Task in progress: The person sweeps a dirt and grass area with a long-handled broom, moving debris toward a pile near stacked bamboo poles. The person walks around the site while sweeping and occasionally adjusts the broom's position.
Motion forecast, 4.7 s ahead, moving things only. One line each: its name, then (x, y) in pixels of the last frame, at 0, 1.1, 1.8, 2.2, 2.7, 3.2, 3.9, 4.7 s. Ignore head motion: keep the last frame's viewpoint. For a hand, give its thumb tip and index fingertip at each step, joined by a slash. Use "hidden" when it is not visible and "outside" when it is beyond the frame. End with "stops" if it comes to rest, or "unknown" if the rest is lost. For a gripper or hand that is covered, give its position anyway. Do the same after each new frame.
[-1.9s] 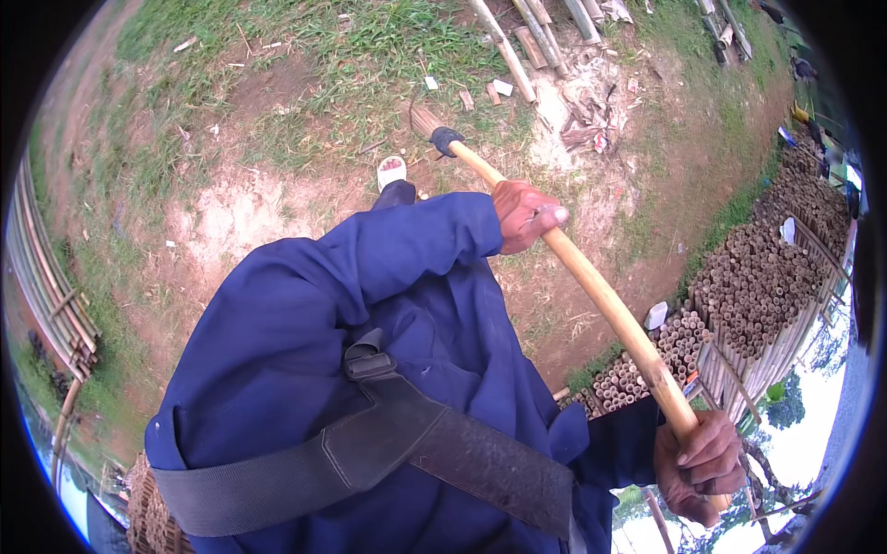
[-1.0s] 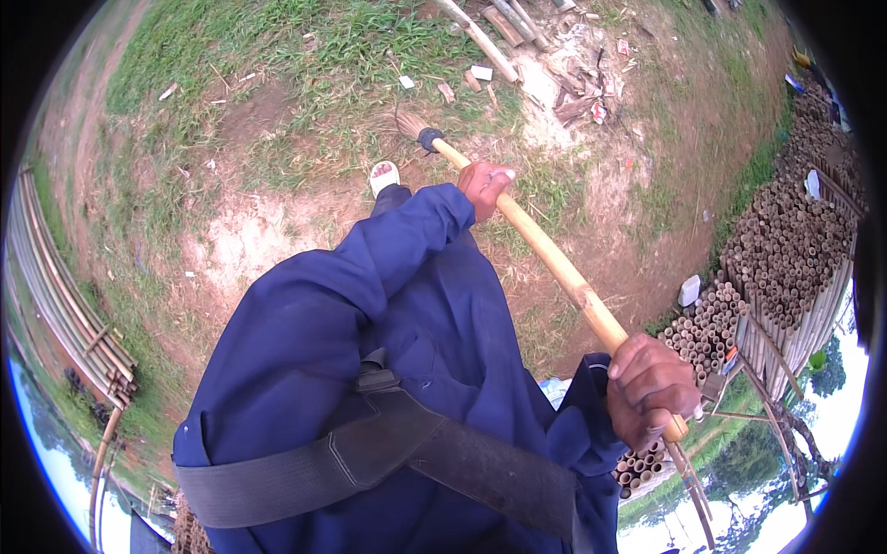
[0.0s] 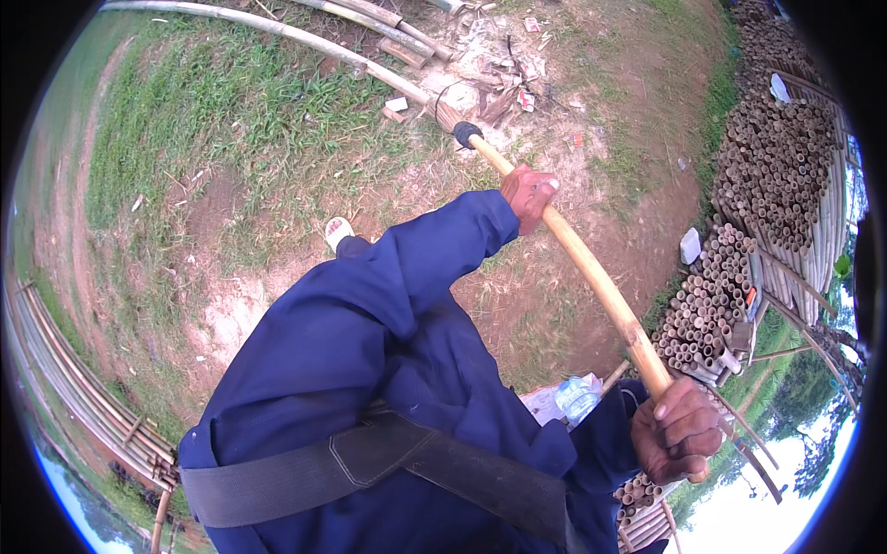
long bamboo-handled broom: (571, 244) (496, 201) (614, 181) (553, 134) (634, 172) (637, 179) (666, 194) (693, 210)
left hand: (552, 188)/(540, 201) (443, 150)/(446, 149) (567, 168)/(562, 165) (459, 106)/(462, 107) (570, 150)/(571, 152) (568, 149)/(570, 155) (597, 154)/(595, 156) (632, 166)/(625, 165)
right hand: (698, 482)/(674, 455) (612, 297)/(608, 294) (774, 301)/(784, 296) (713, 191)/(707, 176) (791, 277)/(778, 263) (781, 269)/(768, 256) (787, 286)/(779, 274) (788, 287)/(784, 281)

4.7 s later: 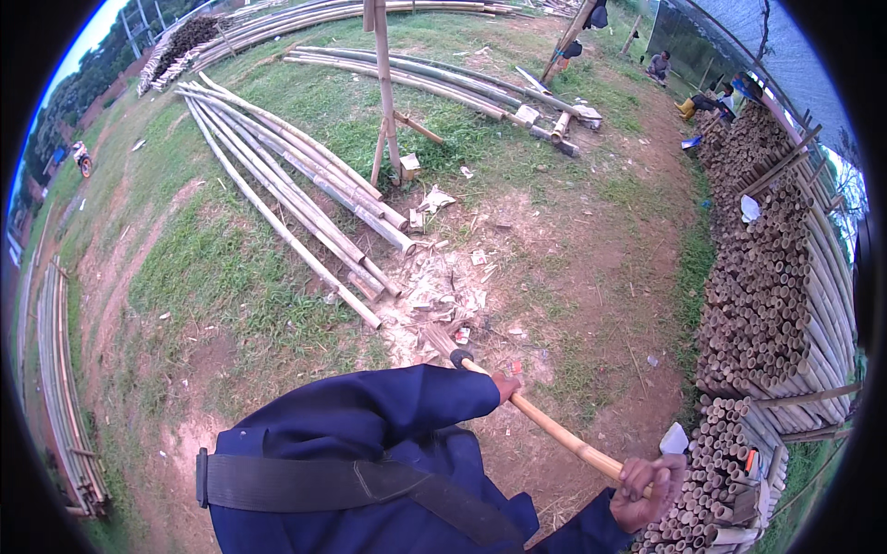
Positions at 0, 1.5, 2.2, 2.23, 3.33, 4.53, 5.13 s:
long bamboo-handled broom: (541, 418) (589, 409) (695, 300) (696, 293) (636, 120) (550, 92) (547, 94)
left hand: (513, 388)/(512, 389) (541, 397)/(546, 392) (650, 324)/(651, 314) (654, 318)/(653, 309) (620, 125)/(617, 136) (574, 69)/(578, 72) (573, 70)/(575, 72)
right hand: (660, 473)/(656, 466) (693, 454)/(680, 452) (777, 315)/(768, 309) (776, 303)/(767, 298) (677, 107)/(670, 113) (539, 117)/(538, 117) (534, 122)/(529, 119)

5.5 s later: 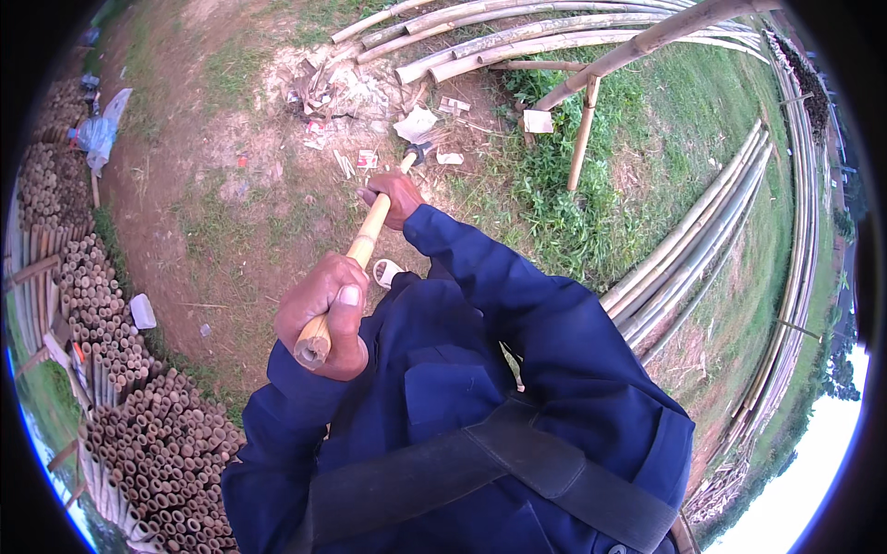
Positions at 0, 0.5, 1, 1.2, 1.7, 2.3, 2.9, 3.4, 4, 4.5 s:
long bamboo-handled broom: (373, 222) (449, 147) (375, 114) (397, 121) (342, 109) (330, 108) (208, 170) (202, 273) (174, 292) (140, 218)
large crumpled white paper scrap: (414, 125) (302, 111) stops
left hand: (358, 290)/(363, 304) (439, 167)/(435, 184) (465, 109)/(434, 153) (431, 123)/(418, 174) (314, 80)/(322, 124) (326, 53)/(312, 126) (113, 206)/(116, 238) (91, 298)/(97, 310) (70, 396)/(83, 403) (66, 300)/(70, 309)
right hand: (362, 197)/(378, 199) (432, 145)/(447, 147) (335, 138)/(353, 136) (374, 139)/(390, 138) (328, 127)/(343, 126) (302, 128)/(321, 134) (224, 167)/(241, 172) (252, 243)/(268, 254) (201, 246)/(217, 254) (163, 184)/(178, 192)

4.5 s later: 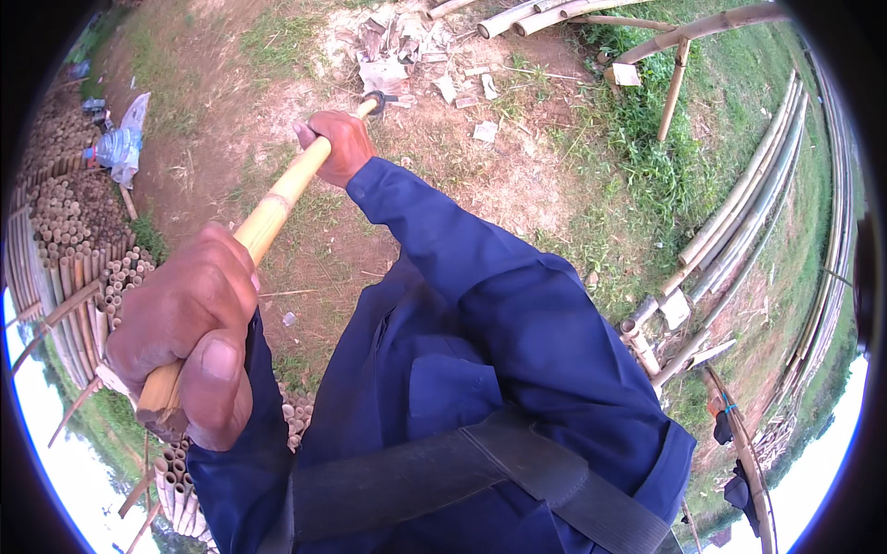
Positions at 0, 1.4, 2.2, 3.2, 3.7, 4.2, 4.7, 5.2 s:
long bamboo-handled broom: (297, 177) (347, 76) (376, 48) (304, 32) (319, 125) (333, 122) (469, 438) (473, 524)
left hand: (204, 388)/(204, 393) (223, 9)/(213, 97) unknown
right hand: (282, 142)/(307, 151) (351, 86)/(372, 97) (384, 79)/(405, 91) outside (340, 69)/(349, 103) (408, 86)/(390, 136) outside outside

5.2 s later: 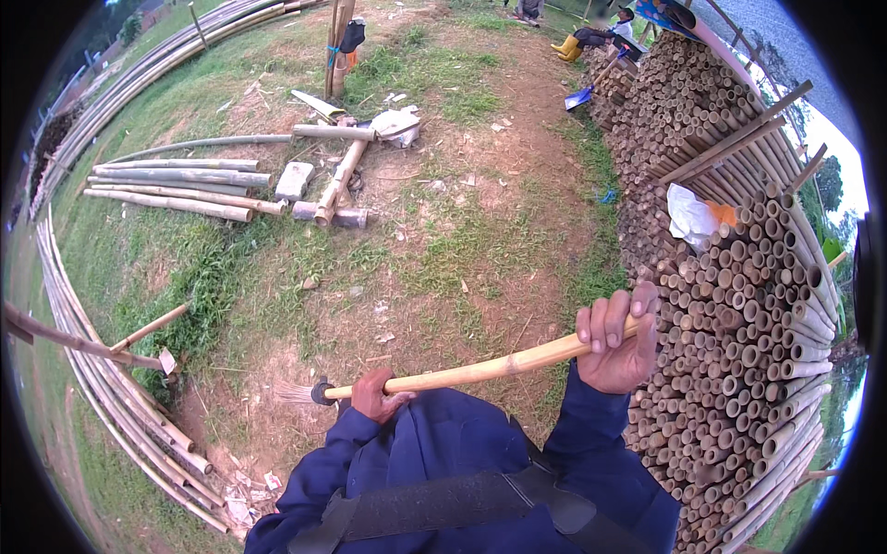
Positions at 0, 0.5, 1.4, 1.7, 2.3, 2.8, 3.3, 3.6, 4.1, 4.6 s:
long bamboo-handled broom: (450, 375) (505, 238) (571, 104) (581, 92) (583, 82) (592, 73) (588, 79) (576, 64) (568, 54) (557, 52)
left hand: (415, 394)/(390, 386) (470, 279)/(451, 274) (543, 141)/(537, 141) (561, 123)/(554, 120) (571, 104)/(571, 99) (583, 94)/(582, 90) (574, 102)/(572, 100) (563, 83)/(561, 81) (555, 79)/(550, 78) (544, 73)/(541, 74)
right hand: (656, 314)/(638, 312) (648, 194)/(636, 202) (644, 76)/(640, 80) (649, 70)/(645, 76) (612, 64)/(610, 71) (636, 51)/(634, 58) (618, 57)/(620, 62) (610, 45)/(611, 52) (591, 28)/(591, 33) (576, 30)/(577, 34)

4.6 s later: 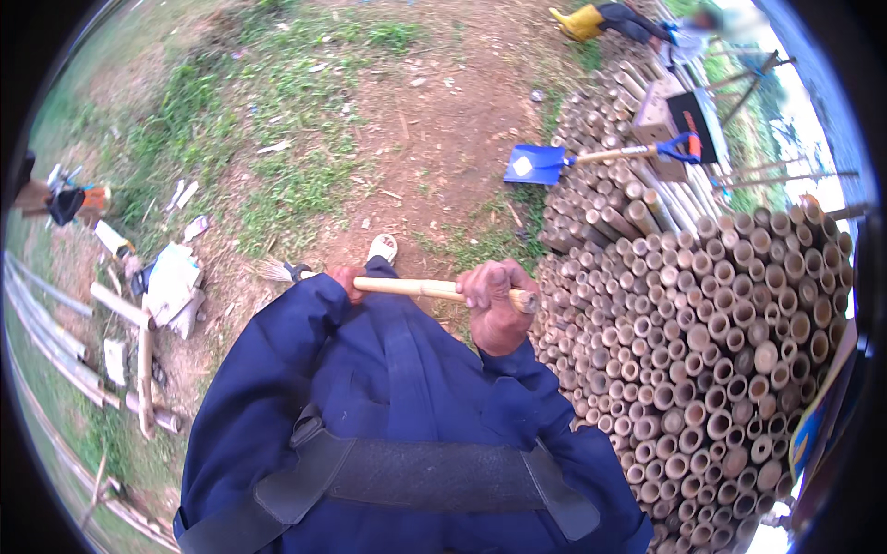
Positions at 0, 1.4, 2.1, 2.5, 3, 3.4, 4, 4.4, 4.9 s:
long bamboo-handled broom: (395, 285) (208, 113) (224, 122) (209, 97) (283, 58) (306, 71) (304, 102) (373, 48) (344, 92)
left hand: (369, 284)/(362, 283) (221, 129)/(217, 134) (250, 163)/(243, 168) (231, 124)/(225, 132) (309, 102)/(298, 111) (330, 107)/(320, 112) (313, 148)/(303, 155) (386, 90)/(373, 94) (358, 147)/(345, 149)
right hand: (499, 271)/(492, 291) (226, 67)/(231, 76) (231, 1)/(248, 14) (218, 1)/(241, 15) outside outside outside/(358, 14) outside outside/(465, 2)

